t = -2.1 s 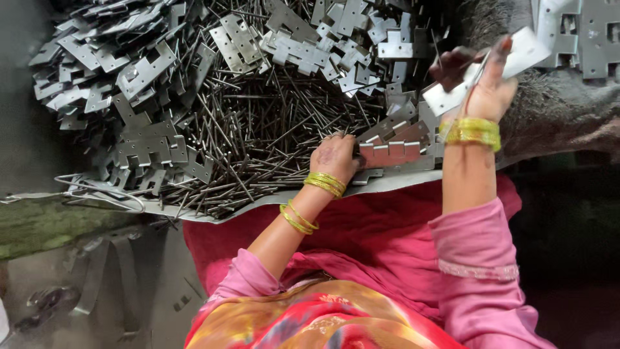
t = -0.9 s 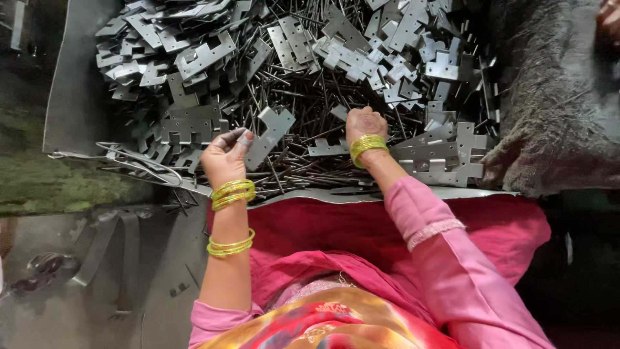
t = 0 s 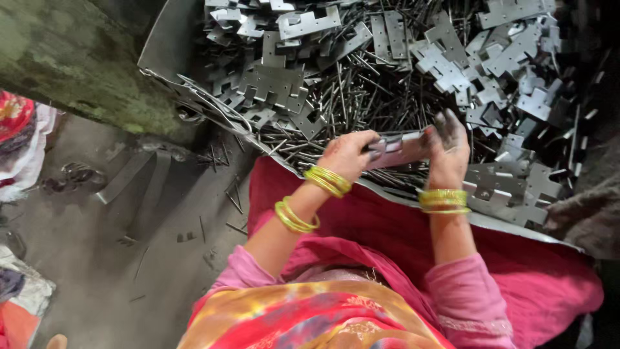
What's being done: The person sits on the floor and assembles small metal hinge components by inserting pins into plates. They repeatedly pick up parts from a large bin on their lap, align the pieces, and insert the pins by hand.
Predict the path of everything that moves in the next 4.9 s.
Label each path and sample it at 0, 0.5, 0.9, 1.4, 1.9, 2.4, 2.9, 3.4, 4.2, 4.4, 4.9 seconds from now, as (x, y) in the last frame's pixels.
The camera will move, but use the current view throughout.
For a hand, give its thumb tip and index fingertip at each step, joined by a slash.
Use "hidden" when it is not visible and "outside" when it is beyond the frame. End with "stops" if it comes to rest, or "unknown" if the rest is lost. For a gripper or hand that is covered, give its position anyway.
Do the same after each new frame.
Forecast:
notched steel hinge plate: (399, 148) (619, 105) outside stops
steel hinge plate with knuckles: (397, 143) (587, 108) outside outside outside outside outside outside hidden hidden hidden
notched steel hinge plate: hidden hidden (467, 142) (424, 126) (506, 126) (438, 172) (384, 138) (486, 124) outside outside outside
steel hinge plate with knuckles: (403, 135) (403, 135) (403, 135) (403, 135) (410, 142) (430, 174) (369, 148) (477, 125) outside hidden hidden
notched steel hinge plate: hidden hidden hidden hidden hidden hidden hidden hidden (401, 94) (453, 120) (398, 120)
left hand: (381, 157)/(381, 148) (308, 129)/(302, 108) (455, 107)/(450, 107) (369, 119)/(365, 117) (382, 140)/(384, 139) (419, 150)/(430, 144) (371, 164)/(370, 161) (302, 100)/(287, 92) (398, 72)/(399, 69) (466, 73)/(459, 75) (331, 91)/(336, 93)
right hand: (420, 129)/(433, 114) (572, 133)/(595, 132) (575, 111)/(565, 102) (431, 126)/(434, 131) (507, 110)/(505, 106) (436, 130)/(418, 133) (386, 128)/(385, 121) (479, 147)/(493, 139) outside (488, 107)/(472, 106) (389, 116)/(389, 120)

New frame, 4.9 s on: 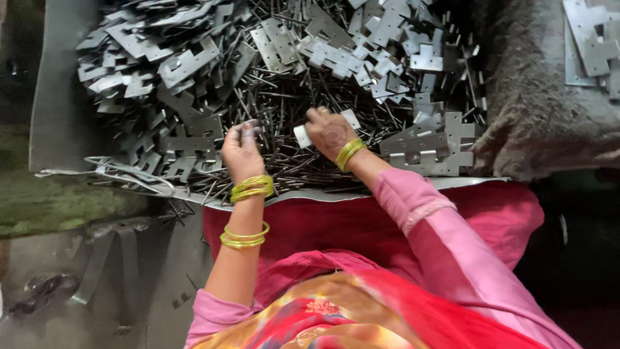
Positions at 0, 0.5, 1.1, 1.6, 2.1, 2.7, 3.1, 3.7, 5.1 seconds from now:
notched steel hinge plate: (326, 128) (490, 152) (374, 156) (358, 149) (350, 177) (616, 22) outside hidden hidden
steel hinge plate with knuckles: hidden (413, 160) (366, 120) (343, 155) (352, 175) (619, 22) outside hidden hidden
steel hinge pin: hidden (490, 156) (367, 153) (338, 148) hidden hidden hidden hidden hidden
notched steel hinge plate: hidden hidden hidden hidden hidden hidden hidden (408, 143) (451, 166)
left hand: (249, 124)/(256, 123) (392, 155)/(386, 149) (356, 124)/(356, 128) (343, 170)/(339, 162) (241, 129)/(235, 135) (284, 133)/(278, 117) (317, 167)/(315, 149) (368, 200)/(368, 184) (380, 142)/(377, 130)
right hand: (317, 127)/(318, 130) (498, 128)/(490, 126) (393, 128)/(369, 126) (343, 146)/(346, 132) (357, 185)/(358, 174) (608, 35)/outside outside (408, 138)/(404, 122) (451, 144)/(445, 139)

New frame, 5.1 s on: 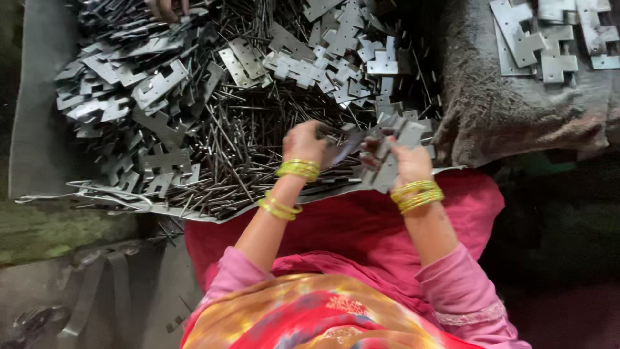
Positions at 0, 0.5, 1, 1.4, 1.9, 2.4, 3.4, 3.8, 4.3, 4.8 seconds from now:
notched steel hinge plate: (395, 155) (290, 172) (275, 212) (459, 99) outside hidden hidden hidden hidden hidden
steel hinge plate with knuckles: (344, 148) (278, 179) (276, 209) (462, 97) outside hidden hidden hidden hidden hidden
notched steel hinge plate: hidden hidden hidden hidden (253, 179) (352, 150) (421, 82) (406, 145) (277, 196) (238, 210)
steel hinge plate with knuckles: hidden hidden hidden hidden hidden hidden hidden (341, 139) (271, 190) (234, 207)
steel hinge pin: hidden hidden hidden hidden hidden hidden (387, 82) (389, 149) hidden hidden
left hand: (330, 141)/(326, 131) (281, 194)/(266, 181) (232, 184)/(229, 172) (176, 168)/(176, 168) (234, 194)/(230, 177) (320, 169)/(317, 154) (318, 149)/(314, 146) (331, 143)/(330, 136) (260, 162)/(256, 148) (232, 222)/(232, 211)
right hand: (391, 135)/(387, 131) (280, 169)/(274, 162) (294, 216)/(291, 206) (460, 114)/(475, 102) outside (338, 140)/(326, 134) (404, 64)/(407, 62) (393, 135)/(386, 131) (295, 158)/(266, 171) (236, 194)/(227, 165)

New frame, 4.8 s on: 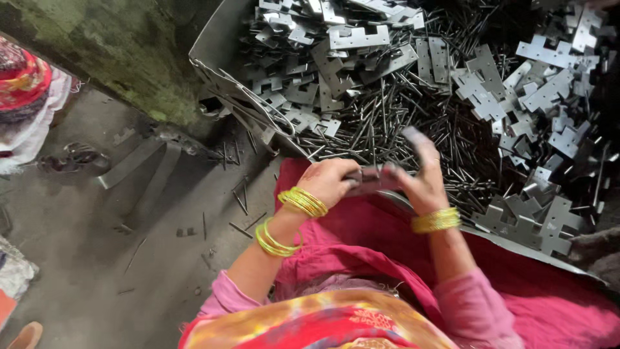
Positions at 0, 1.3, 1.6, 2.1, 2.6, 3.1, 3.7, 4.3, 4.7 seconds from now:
notched steel hinge plate: hidden (481, 173) (462, 126) (461, 125) (571, 237) (466, 191) (416, 167) (436, 178) outside
steel hinge plate with knuckles: hidden hidden hidden hidden (523, 182) (415, 149) (414, 160) (440, 175) outside
steel hinge pin: hidden hidden hidden hidden (589, 217) (468, 178) hidden hidden hidden
left hand: (357, 186)/(358, 176) (492, 159)/(499, 148) (390, 139)/(391, 131) (428, 154)/(430, 149) (503, 198)/(512, 179) (403, 156)/(401, 135) (396, 178)/(399, 170) (342, 85)/(334, 79) (333, 84)/(337, 78)
right hand: (387, 166)/(405, 137) (467, 191)/(457, 168) (471, 136)/(469, 140) (454, 132)/(462, 133) (590, 221)/(577, 213) (478, 170)/(466, 167) (453, 139)/(439, 132) (435, 188)/(437, 181) outside

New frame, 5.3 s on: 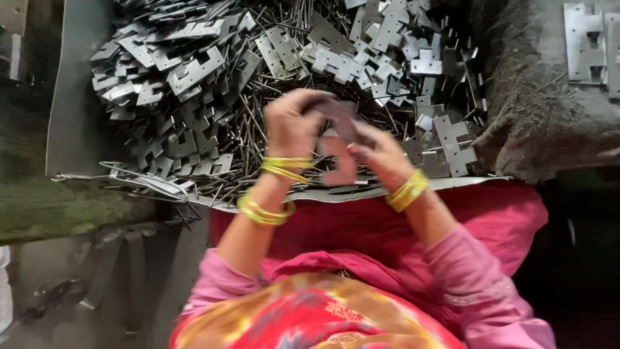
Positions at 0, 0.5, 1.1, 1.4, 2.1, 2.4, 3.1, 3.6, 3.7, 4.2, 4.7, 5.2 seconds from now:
notched steel hinge plate: (339, 142) (352, 123) (530, 96) (464, 146) (408, 153) (424, 152) (428, 166) (395, 160) (389, 164) (339, 174) (449, 113) (592, 46)
steel hinge plate with knuckles: hidden hidden hidden hidden (343, 121) (345, 112) (379, 124) (352, 149) (348, 144) (335, 168) (451, 111) (595, 46)
steel hinge pin: hidden hidden (484, 90) (443, 146) (397, 152) (414, 153) (412, 163) (388, 156) (383, 159) hidden hidden hidden
notched steel hinge plate: (196, 70) (196, 70) (196, 70) (196, 70) (196, 70) (196, 70) (196, 70) (196, 70) (196, 70) (244, 87) (298, 107) (359, 128)
left hand: (325, 106)/(328, 95) (298, 160)/(295, 153) (388, 180)/(388, 171) (367, 150)/(378, 138) (325, 111)/(325, 112) (332, 113)/(327, 100) (361, 108)/(363, 111) (337, 144)/(341, 136) (337, 140)/(336, 130) (337, 175)/(339, 164) (167, 92)/(175, 101) (341, 128)/(346, 112)
right hand: (350, 146)/(346, 128) (371, 127)/(371, 125) (509, 86)/(510, 79) (466, 130)/(460, 121) (402, 142)/(403, 131) (419, 143)/(419, 130) (425, 147)/(418, 140) (394, 147)/(390, 137) (394, 142)/(385, 139) (362, 144)/(364, 126) (451, 128)/(460, 114) (439, 119)/(460, 98)

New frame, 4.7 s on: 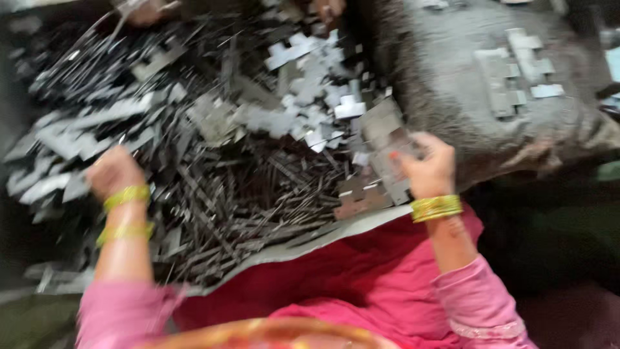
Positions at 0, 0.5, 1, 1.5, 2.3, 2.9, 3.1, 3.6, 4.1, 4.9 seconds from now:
notched steel hinge plate: (389, 147) (488, 84) (488, 84) (488, 84) hidden hidden hidden hidden hidden hidden
steel hinge plate with knuckles: (391, 145) (490, 84) (490, 84) (490, 84) hidden hidden hidden hidden hidden hidden
notched steel hinge plate: (257, 152) (319, 163) (403, 104) (409, 124) (435, 153) (339, 195) (337, 198) (401, 141) (428, 127) (487, 97)
steel hinge plate with knuckles: hidden hidden hidden (353, 174) (279, 185) stops
steel hinge plate with knuckles: hidden (370, 198) (370, 198) (370, 198) (371, 189) (327, 200) (325, 196) (401, 139) (428, 126) (488, 97)
left hand: (116, 150)/(125, 158) (297, 168)/(300, 152) (307, 188)/(306, 184) (331, 168)/(325, 164) (350, 179)/(349, 172) (323, 198)/(316, 187) (326, 200)/(319, 192) (299, 182)/(296, 176) (147, 187)/(149, 182) (281, 182)/(277, 171)
right hand: (396, 156)/(402, 143) (386, 147)/(401, 128) (402, 100)/(396, 94) (395, 128)/(392, 131) (437, 133)/(427, 134) (347, 170)/(332, 170) (335, 179)/(335, 165) (407, 151)/(412, 141) unknown

